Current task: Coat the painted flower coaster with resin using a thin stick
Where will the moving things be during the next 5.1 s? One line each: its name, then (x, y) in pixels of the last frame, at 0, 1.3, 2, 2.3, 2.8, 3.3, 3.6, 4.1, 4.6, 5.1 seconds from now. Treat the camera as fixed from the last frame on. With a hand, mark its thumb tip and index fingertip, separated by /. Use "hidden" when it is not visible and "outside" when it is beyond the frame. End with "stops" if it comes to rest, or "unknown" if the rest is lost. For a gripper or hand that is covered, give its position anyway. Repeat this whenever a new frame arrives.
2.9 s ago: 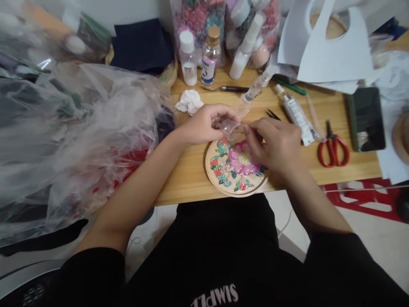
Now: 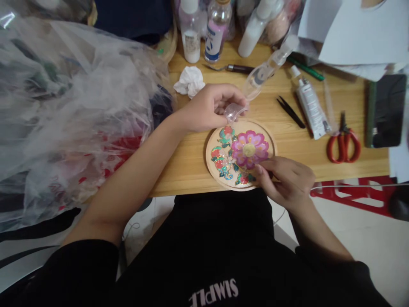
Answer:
thin wooden stick: (267, 171) (280, 121) (264, 171) (263, 171) (266, 170) (272, 122) (270, 117) (288, 133) (258, 185) (259, 184)
left hand: (231, 126)/(244, 107) (237, 129)/(244, 108) (234, 128)/(243, 106) (231, 126)/(244, 106) (232, 126)/(244, 106) (237, 128)/(245, 107) (234, 128)/(246, 110) (240, 130)/(244, 107) stops
right hand: (256, 167)/(255, 170) (265, 120)/(260, 132) (254, 167)/(252, 169) (252, 168)/(252, 169) (255, 166)/(255, 168) (261, 118)/(260, 127) (253, 117)/(249, 123) (263, 134)/(258, 144) (243, 175)/(243, 177) (244, 175)/(242, 177)

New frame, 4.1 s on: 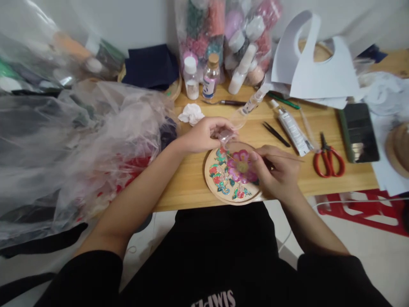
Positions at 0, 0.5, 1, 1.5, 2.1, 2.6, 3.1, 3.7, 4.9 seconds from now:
thin wooden stick: (268, 154) (252, 199) (252, 198) (253, 200) (255, 147) (256, 142) (268, 146) (249, 188) (255, 184)
right hand: (250, 155)/(247, 163) (238, 191)/(238, 193) (238, 190)/(237, 192) (240, 192)/(239, 193) (246, 143)/(248, 149) (241, 142)/(241, 148) (252, 146)/(253, 158) (238, 187)/(239, 191) (245, 181)/(243, 184)

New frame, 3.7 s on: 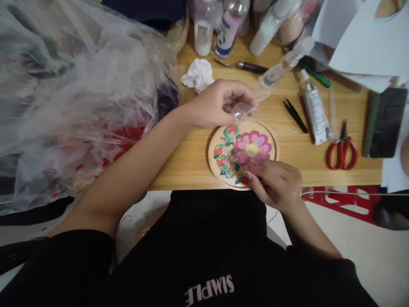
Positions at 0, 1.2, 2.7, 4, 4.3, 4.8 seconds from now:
thin wooden stick: (259, 174) (268, 170) (272, 165) (261, 173) (261, 176) (277, 129)
left hand: (248, 127)/(252, 108) (247, 127)/(253, 109) (243, 128)/(250, 109) (239, 123)/(252, 108) stops
right hand: (246, 172)/(246, 176) (255, 165)/(252, 168) (259, 162)/(257, 166) (249, 170)/(248, 173) (248, 173)/(247, 175) (264, 125)/(264, 134)

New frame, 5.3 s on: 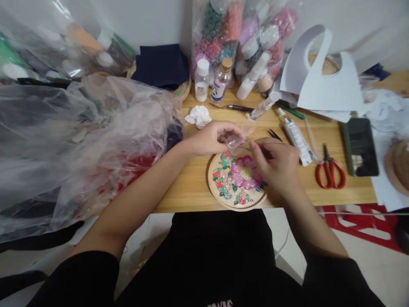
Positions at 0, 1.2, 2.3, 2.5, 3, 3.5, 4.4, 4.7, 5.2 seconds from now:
thin wooden stick: (263, 143) (254, 197) (253, 197) (253, 197) (253, 197) (277, 162) (271, 150) (259, 191) (249, 195)
right hand: (249, 144)/(248, 152) (245, 195)/(245, 197) (244, 195)/(243, 196) (243, 195)/(243, 197) (243, 195)/(243, 198) (265, 157)/(263, 165) (257, 147)/(256, 159) (247, 187)/(247, 190) (237, 193)/(239, 196)

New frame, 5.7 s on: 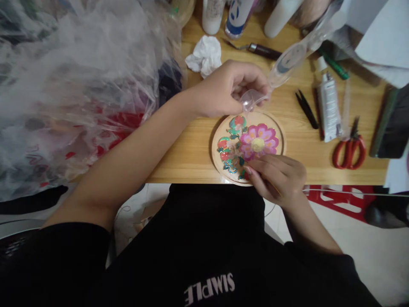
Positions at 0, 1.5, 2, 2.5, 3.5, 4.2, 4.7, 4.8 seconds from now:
thin wooden stick: (259, 171) (294, 103) (313, 128) (269, 177) (261, 176) (295, 156) (290, 114) (289, 111)
left hand: (247, 115)/(265, 96) (242, 117)/(264, 99) (256, 121)/(261, 97) (248, 112)/(264, 98) (249, 111)/(264, 95) (247, 113)/(263, 96) (249, 118)/(262, 97) (250, 119)/(262, 97)
right hand: (246, 167)/(247, 170) (273, 104)/(267, 115) (292, 122)/(281, 138) (256, 172)/(252, 173) (248, 171)/(247, 173) (278, 150)/(274, 155) (276, 108)/(269, 117) (273, 107)/(265, 115)

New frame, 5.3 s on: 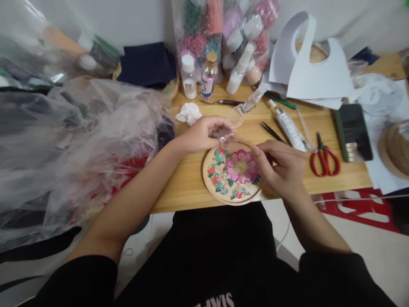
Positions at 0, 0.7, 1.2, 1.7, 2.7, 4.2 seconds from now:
thin wooden stick: (271, 149) (248, 189) (247, 190) (248, 190) (267, 167) (250, 191)
right hand: (251, 149)/(250, 158) (237, 188)/(237, 190) (235, 188)/(236, 190) (237, 188)/(238, 190) (254, 165)/(255, 172) (239, 188)/(239, 192)

